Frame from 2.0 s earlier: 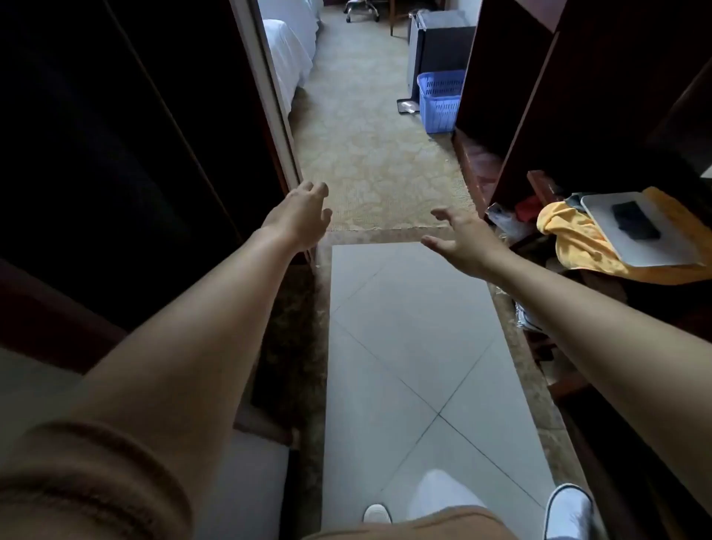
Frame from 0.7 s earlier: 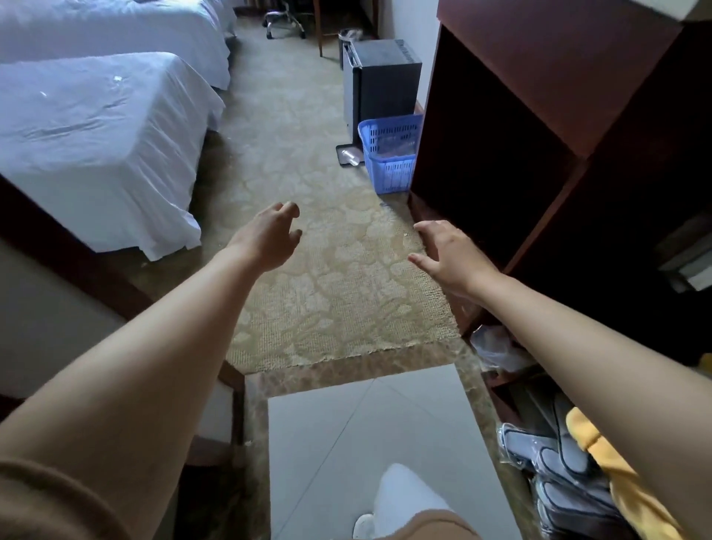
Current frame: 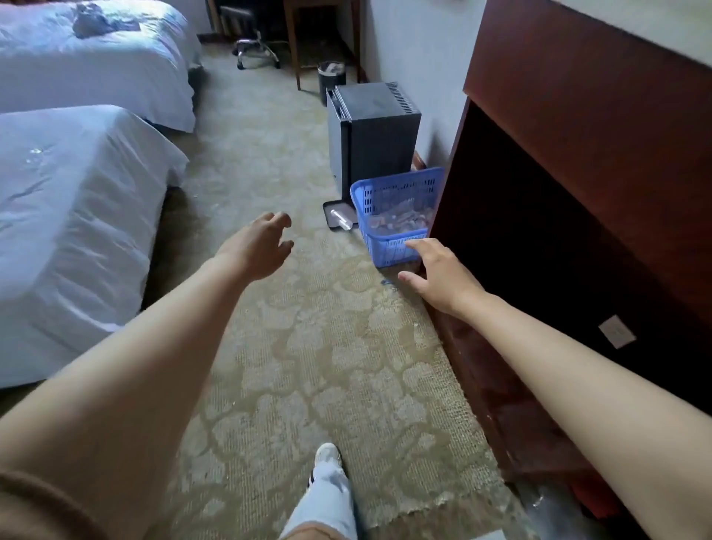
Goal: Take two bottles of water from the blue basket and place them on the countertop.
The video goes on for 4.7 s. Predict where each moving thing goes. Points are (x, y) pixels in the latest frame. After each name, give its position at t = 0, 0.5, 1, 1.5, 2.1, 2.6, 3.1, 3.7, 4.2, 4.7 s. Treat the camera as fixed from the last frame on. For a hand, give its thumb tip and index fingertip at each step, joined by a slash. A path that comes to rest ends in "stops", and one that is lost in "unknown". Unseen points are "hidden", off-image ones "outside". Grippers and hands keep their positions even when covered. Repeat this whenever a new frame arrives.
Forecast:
left hand: (291, 240)/(287, 222) (326, 115)/(327, 106) (358, 77)/(362, 73) (399, 60)/(405, 60) (401, 85)/(416, 81) (389, 154)/(393, 158) (385, 205)/(391, 207) (375, 225)/(379, 223) unknown
right hand: (399, 272)/(406, 240) (380, 151)/(391, 131) (394, 100)/(410, 90) (410, 83)/(428, 77) (412, 99)/(429, 99) (391, 174)/(403, 175) (393, 220)/(404, 221) (392, 230)/(402, 234) (398, 237)/(409, 238) (387, 225)/(391, 230)

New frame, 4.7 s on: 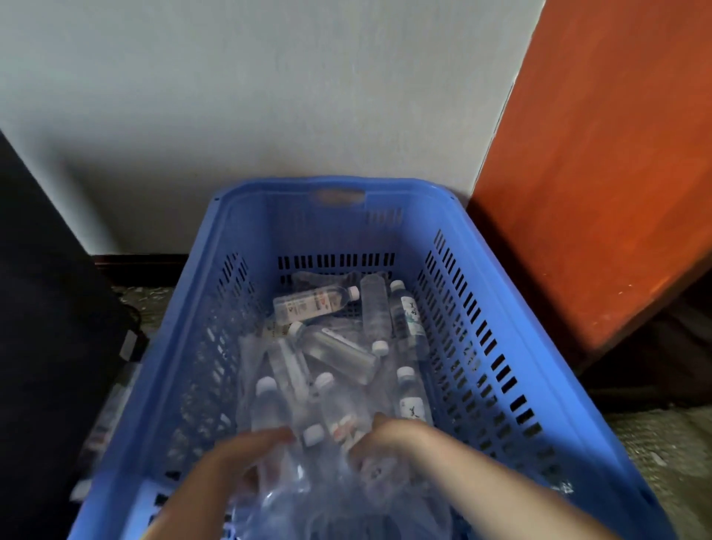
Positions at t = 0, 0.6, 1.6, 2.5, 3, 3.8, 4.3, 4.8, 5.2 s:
clear water bottle with white cap and blue-toned label: (276, 440) (276, 324) hidden hidden hidden hidden hidden hidden hidden
clear water bottle with white cap and blue-toned label: (349, 426) (382, 340) hidden hidden hidden hidden hidden hidden hidden
left hand: (310, 435)/(303, 444) (301, 293)/(320, 262) unknown
right hand: (342, 452)/(350, 442) (407, 319)/(341, 346) unknown

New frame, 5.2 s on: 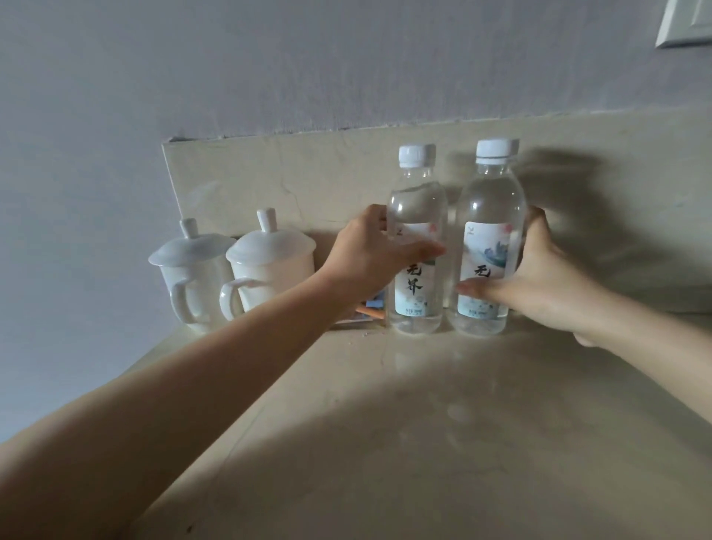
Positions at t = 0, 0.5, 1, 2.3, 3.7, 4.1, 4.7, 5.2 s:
clear water bottle with white cap and blue-toned label: (416, 243) (417, 239) (418, 241) (400, 257) stops
clear water bottle with white cap and blue-toned label: (488, 241) (483, 240) (483, 241) (457, 277) stops
left hand: (447, 243)/(411, 223) (446, 249)/(398, 208) (426, 293)/(392, 251) unknown
right hand: (452, 281)/(491, 205) (446, 285)/(499, 218) (441, 301)/(514, 230) unknown

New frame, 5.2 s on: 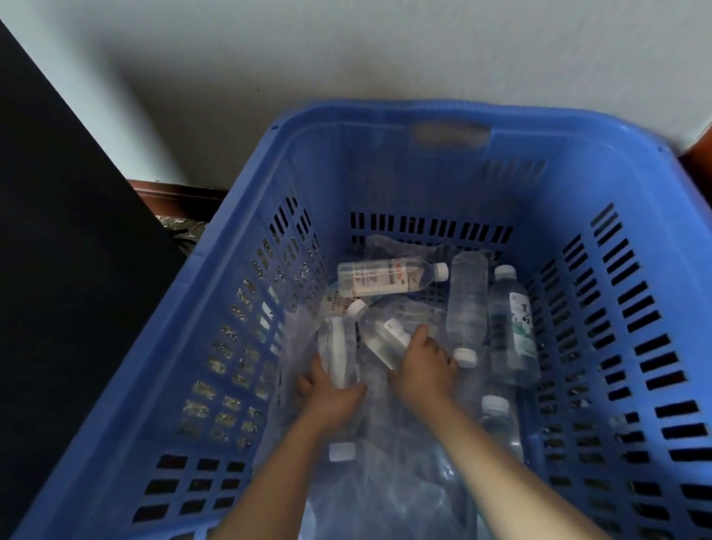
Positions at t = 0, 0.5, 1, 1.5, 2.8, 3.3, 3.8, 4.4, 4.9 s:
clear water bottle with white cap and green floral label: (338, 365) (332, 383) (313, 449) hidden hidden hidden hidden hidden hidden
clear water bottle with white cap and blue-toned label: (388, 341) (394, 360) (491, 310) hidden hidden hidden hidden hidden hidden
left hand: (364, 383)/(319, 351) (351, 404)/(313, 359) (329, 403)/(335, 369) (347, 436)/(333, 481) unknown
right hand: (392, 368)/(414, 333) (386, 391)/(420, 361) (440, 337)/(452, 294) unknown

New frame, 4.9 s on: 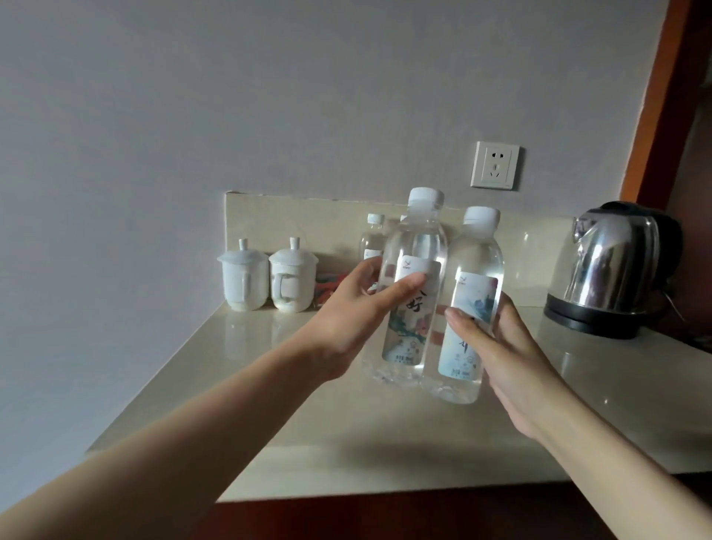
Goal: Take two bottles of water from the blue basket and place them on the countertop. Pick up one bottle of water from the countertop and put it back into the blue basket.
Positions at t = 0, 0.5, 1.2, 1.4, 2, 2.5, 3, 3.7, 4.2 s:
clear water bottle with white cap and green floral label: (409, 292) (412, 285) (400, 279) (405, 276) (349, 289) outside outside outside outside
clear water bottle with white cap and blue-toned label: (466, 308) (451, 282) (437, 267) (435, 265) (439, 259) hidden hidden hidden hidden
left hand: (423, 282)/(411, 262) (422, 277)/(415, 264) (418, 277)/(395, 262) (420, 279)/(407, 259) (362, 285)/(350, 262) outside outside outside outside
right hand: (445, 308)/(455, 280) (439, 282)/(447, 267) (421, 272)/(436, 255) (426, 272)/(429, 257) (414, 269)/(429, 248) outside outside outside outside

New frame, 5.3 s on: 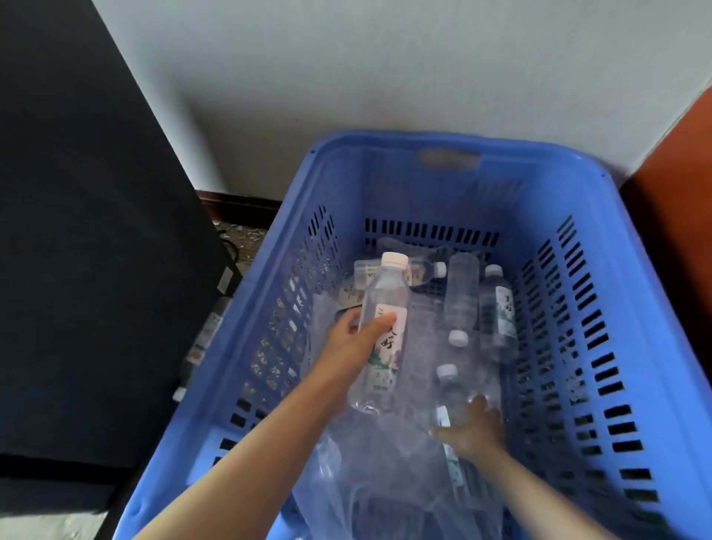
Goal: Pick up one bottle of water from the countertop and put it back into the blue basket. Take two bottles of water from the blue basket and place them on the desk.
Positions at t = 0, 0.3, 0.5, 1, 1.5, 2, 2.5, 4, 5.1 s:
clear water bottle with white cap and green floral label: (380, 336) (375, 321) (430, 156) hidden hidden hidden hidden hidden hidden
clear water bottle with white cap and green floral label: (457, 436) (469, 395) (607, 223) hidden hidden hidden hidden hidden hidden
left hand: (390, 316)/(382, 312) (399, 286)/(377, 287) (431, 87)/(471, 109) unknown
right hand: (428, 421)/(470, 398) (440, 378)/(464, 347) (536, 192)/(530, 195) unknown

